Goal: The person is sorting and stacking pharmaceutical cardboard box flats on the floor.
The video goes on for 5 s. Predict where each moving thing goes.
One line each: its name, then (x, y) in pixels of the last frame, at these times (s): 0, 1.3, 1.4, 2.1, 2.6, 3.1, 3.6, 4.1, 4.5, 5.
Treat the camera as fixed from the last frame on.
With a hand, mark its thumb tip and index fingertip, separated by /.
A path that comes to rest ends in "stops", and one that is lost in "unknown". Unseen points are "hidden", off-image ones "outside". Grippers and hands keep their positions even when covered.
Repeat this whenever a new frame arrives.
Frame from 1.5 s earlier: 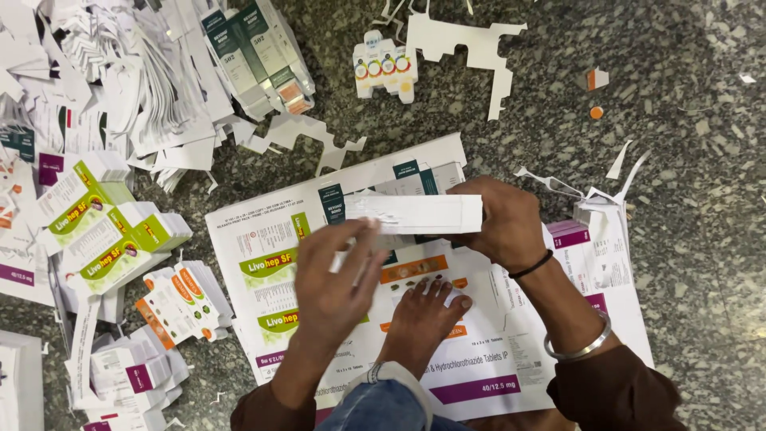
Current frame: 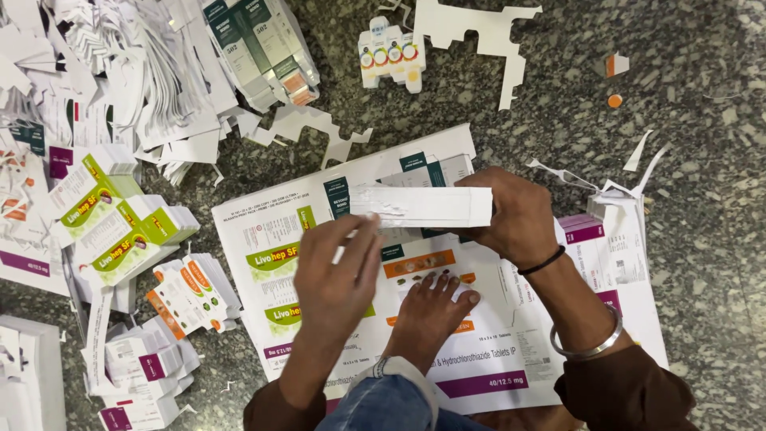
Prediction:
left hand: (380, 238)/(375, 218) (395, 232)/(392, 224) (393, 230)/(392, 223) (397, 234)/(395, 223) (364, 218)/(362, 217) (390, 218)/(388, 199) (395, 219)/(392, 212) (332, 200)/(333, 189) (383, 218)/(384, 203) (360, 206)/(360, 207)

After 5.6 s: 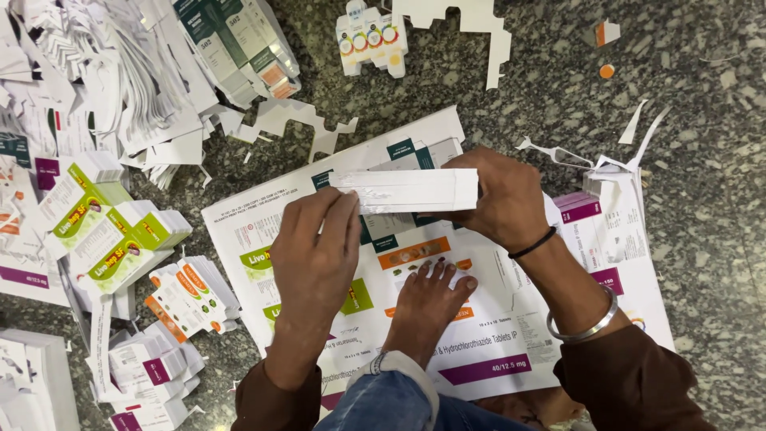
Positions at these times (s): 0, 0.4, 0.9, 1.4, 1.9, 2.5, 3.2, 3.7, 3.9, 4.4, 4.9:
stack of white box flats with green swoosh: (405, 192) (407, 191) (411, 191) (415, 191) (407, 214) (286, 259) outside outside outside hidden hidden
left hand: (354, 208)/(349, 194) (331, 200)/(323, 196) (382, 214)/(384, 193) (428, 213)/(378, 145) (433, 231)/(403, 193) (249, 268)/(268, 260) outside outside (274, 365)/(265, 359) (427, 186)/(412, 153) (565, 256)/(553, 214)
right hand: (435, 205)/(445, 174) (438, 206)/(446, 176) (440, 206)/(448, 176) (441, 208)/(450, 175) (447, 224)/(448, 175) (415, 210)/(423, 163) (399, 246)/(400, 212) (415, 245)/(415, 217) (430, 219)/(438, 187) (467, 217)/(504, 167) (641, 253)/(676, 244)

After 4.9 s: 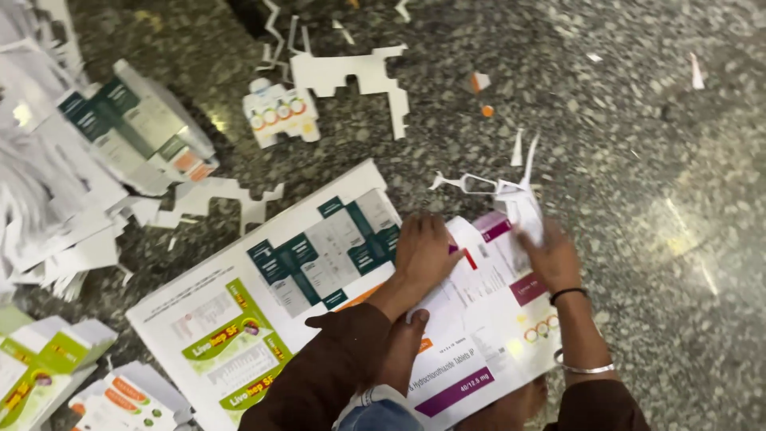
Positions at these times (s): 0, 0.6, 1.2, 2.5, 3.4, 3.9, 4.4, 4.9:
stack of white and purple box flats: (491, 269) (491, 269) (491, 269) (475, 252) (532, 263) (647, 171) (525, 189) (353, 223)
thin white cardboard trim strips: (512, 189) (527, 191) (548, 184) (496, 182) stops
left hand: (463, 255)/(442, 223) (470, 262)/(438, 222) (472, 263)/(449, 227) (416, 189)/(412, 182) (492, 312)/(478, 236) (638, 188)/(689, 71) (446, 267)/(432, 207) (322, 267)/(282, 233)
right hand: (517, 234)/(539, 220) (532, 211)/(539, 215) (547, 165)/(546, 183) (444, 288)/(470, 255) (501, 283)/(526, 258) (702, 146)/(693, 115) (580, 190)/(562, 156) (387, 198)/(374, 186)

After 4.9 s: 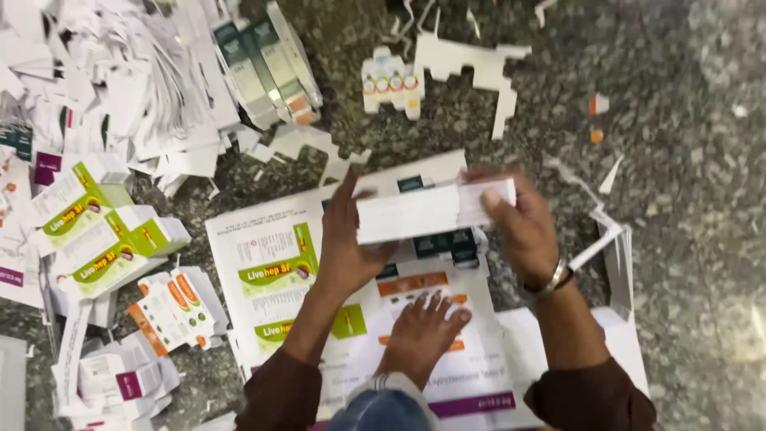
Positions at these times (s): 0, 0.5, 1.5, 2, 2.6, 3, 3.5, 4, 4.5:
stack of white and purple box flats: (436, 211) (444, 224) (532, 90) stops
stack of dark green and grey box flats: (437, 243) (437, 243) (437, 243) (437, 243) (425, 220) (419, 214) (423, 213) (426, 251) (439, 236)
stack of large printed die-cut sheets: (373, 309) (373, 309) (373, 309) (373, 309) (373, 309) (373, 300) (383, 284) (380, 299) (380, 299)
left hand: (394, 242)/(373, 196) (408, 249)/(388, 188) (494, 153)/(482, 146) (444, 179)/(427, 150) (475, 167)/(444, 164) (471, 153)/(442, 173) (479, 147)/(453, 149) (374, 164)/(371, 164) (370, 213)/(391, 199)
right hand: (490, 197)/(477, 182) (506, 178)/(495, 182) (628, 225)/(636, 214) (432, 222)/(465, 183) (414, 215)/(447, 203) (413, 228)/(444, 215) (419, 224)/(448, 195) (422, 276)/(440, 248) (433, 258)/(450, 235)

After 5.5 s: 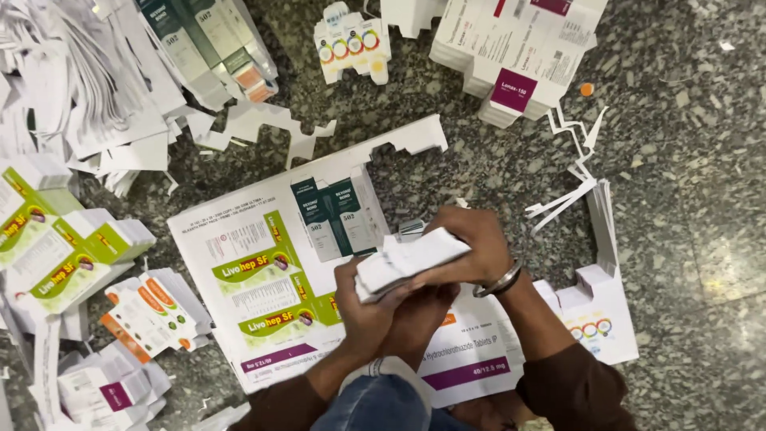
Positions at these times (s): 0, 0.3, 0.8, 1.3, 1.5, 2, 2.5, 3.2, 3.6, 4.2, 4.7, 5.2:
stack of dark green and grey box flats: (410, 263) (279, 278) (473, 178) (449, 190) (450, 191) (453, 177) (193, 13) (198, 23) stops
stack of dark green and grey box flats: (334, 218) (334, 218) (334, 218) (334, 218) (334, 218) (334, 218) (334, 218) (334, 218) (330, 209) (322, 202) (334, 209) (343, 193)
stack of large printed die-cut sheets: (329, 305) (329, 305) (329, 305) (329, 305) (329, 305) (329, 305) (329, 305) (329, 305) (329, 305) (329, 305) (351, 259) (373, 249)
left hand: (411, 288)/(371, 261) (300, 286)/(303, 270) (447, 204)/(429, 158) (444, 213)/(424, 158) (430, 212)/(417, 159) (450, 203)/(431, 165) (165, 31)/(166, 38) (357, 176)/(345, 148) (347, 279)/(350, 218) (351, 273)/(346, 226) (320, 179)/(312, 160) (366, 189)/(350, 169)
right hand: (417, 283)/(431, 242) (304, 306)/(324, 218) (540, 158)/(530, 125) (477, 178)/(478, 173) (481, 180)/(480, 173) (519, 151)/(499, 145) (412, 181)/(419, 164) (343, 237)/(373, 177) (351, 192)/(367, 178) (340, 212)/(351, 188) (342, 194)/(367, 179) (316, 216)/(360, 182)

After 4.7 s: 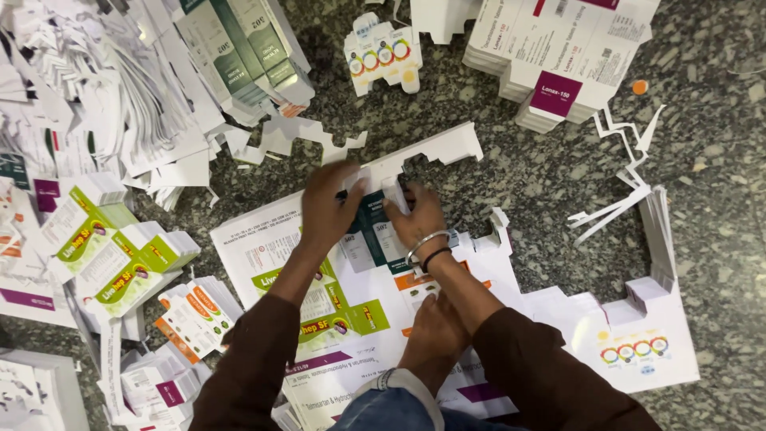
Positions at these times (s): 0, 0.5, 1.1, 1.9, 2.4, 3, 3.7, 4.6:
stack of dark green and grey box flats: (376, 230) (375, 226) (382, 246) (364, 238) (358, 233) (401, 232) (412, 230) (355, 169)
stack of large printed die-cut sheets: (393, 305) (402, 295) (405, 296) (398, 306) (396, 298) (389, 303) stops
left hand: (362, 185)/(354, 166) (408, 196)/(392, 173) (418, 211)/(412, 193) (345, 183)/(332, 155) (294, 172)/(291, 194) (307, 159)/(305, 180) (399, 239)/(403, 191) (343, 173)/(314, 161)
right hand: (384, 199)/(409, 182) (358, 223)/(403, 187) (363, 240)/(387, 215) (353, 236)/(383, 195) (355, 239)/(386, 201) (448, 206)/(445, 199) (444, 197)/(433, 180) (510, 158)/(500, 154)

